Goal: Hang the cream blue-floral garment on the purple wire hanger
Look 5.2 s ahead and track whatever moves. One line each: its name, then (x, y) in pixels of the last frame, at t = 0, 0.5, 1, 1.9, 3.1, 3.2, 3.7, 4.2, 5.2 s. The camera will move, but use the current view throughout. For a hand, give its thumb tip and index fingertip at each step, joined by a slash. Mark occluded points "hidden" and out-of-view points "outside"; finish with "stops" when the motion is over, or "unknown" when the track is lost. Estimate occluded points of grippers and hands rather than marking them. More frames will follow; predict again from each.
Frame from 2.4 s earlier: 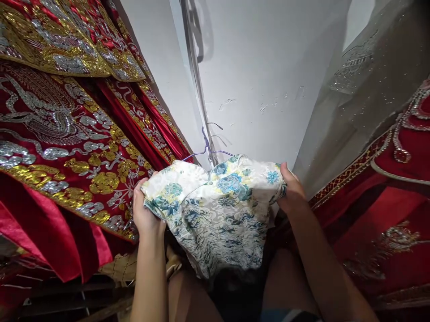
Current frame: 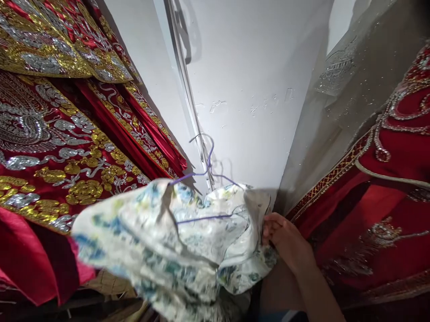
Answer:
cream blue-floral garment: (185, 250) (202, 238) (198, 226) (204, 221) (218, 216) (220, 216) (206, 211) (223, 213) (215, 248)
purple wire hanger: (205, 190) (203, 181) (206, 178) (207, 180) (207, 170) (207, 170) (204, 177) (199, 178) (199, 178)
right hand: (283, 220)/(265, 221) (280, 225)/(264, 228) (226, 244)/(231, 255) (218, 241)/(219, 249) (215, 182)/(211, 190) (216, 186)/(214, 194) (218, 211)/(222, 219) (242, 231)/(250, 245) (219, 184)/(214, 184)

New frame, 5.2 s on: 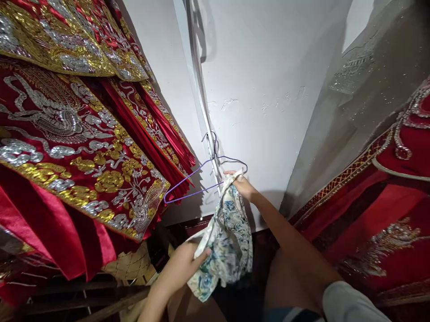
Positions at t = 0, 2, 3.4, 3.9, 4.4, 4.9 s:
cream blue-floral garment: (224, 240) (230, 212) (206, 241) (215, 230) (212, 219) (212, 216)
purple wire hanger: (208, 175) (219, 159) (216, 195) (219, 177) (218, 175) (214, 174)
left hand: (210, 249)/(207, 259) (180, 174)/(181, 176) unknown
right hand: (228, 180)/(223, 179) (288, 168)/(279, 169) (258, 235)/(249, 240) (254, 233)/(243, 236) (233, 234)/(234, 247) (236, 239)/(239, 250)

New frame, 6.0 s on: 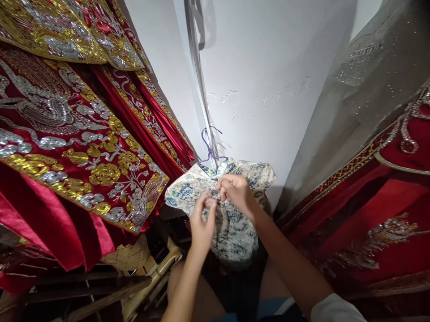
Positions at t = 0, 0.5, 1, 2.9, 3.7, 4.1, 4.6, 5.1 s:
cream blue-floral garment: (227, 207) (209, 203) (232, 200) (218, 226) (231, 217) (222, 220) (219, 212) (220, 209)
purple wire hanger: (214, 162) (209, 170) (207, 175) (226, 172) (223, 166) (214, 168) (210, 165) (210, 163)
left hand: (213, 205)/(209, 191) (160, 182)/(164, 184) (196, 215)/(196, 209) (184, 186)/(188, 180) (191, 186)/(196, 184) (174, 185)/(175, 188) (166, 190)/(166, 189) (169, 204)/(165, 201)
right hand: (221, 184)/(217, 192) (223, 205)/(224, 215) (239, 226)/(241, 236) unknown

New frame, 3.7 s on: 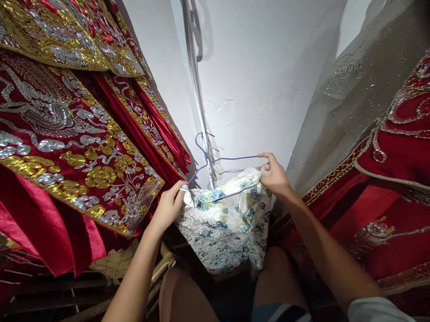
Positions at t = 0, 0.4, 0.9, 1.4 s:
cream blue-floral garment: (225, 220) (217, 223) (214, 215) (214, 212)
purple wire hanger: (218, 170) (210, 172) (206, 169) (206, 167)
left hand: (187, 189)/(192, 187) (170, 188)/(170, 191) (161, 193)/(162, 192) (164, 207)/(160, 204)
right hand: (261, 177)/(255, 157) (259, 181)/(262, 186) unknown

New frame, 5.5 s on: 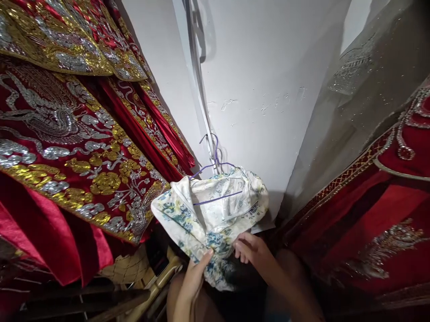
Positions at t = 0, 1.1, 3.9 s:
cream blue-floral garment: (212, 222) (213, 225) (237, 254)
left hand: (210, 250)/(209, 240) (207, 247)/(208, 248) (232, 228)/(231, 225)
right hand: (235, 242)/(237, 254) (226, 247)/(232, 254) (236, 231)/(232, 237)

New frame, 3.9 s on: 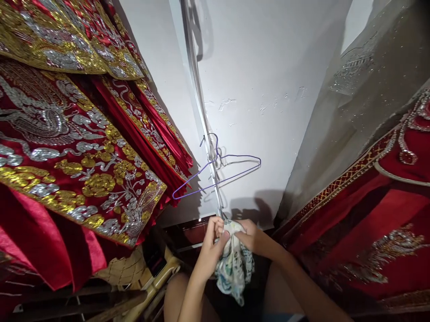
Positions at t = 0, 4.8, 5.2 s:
cream blue-floral garment: (233, 258) (211, 223) (214, 214)
right hand: (233, 233)/(228, 240) (231, 246)/(236, 260) (229, 249)/(234, 263)

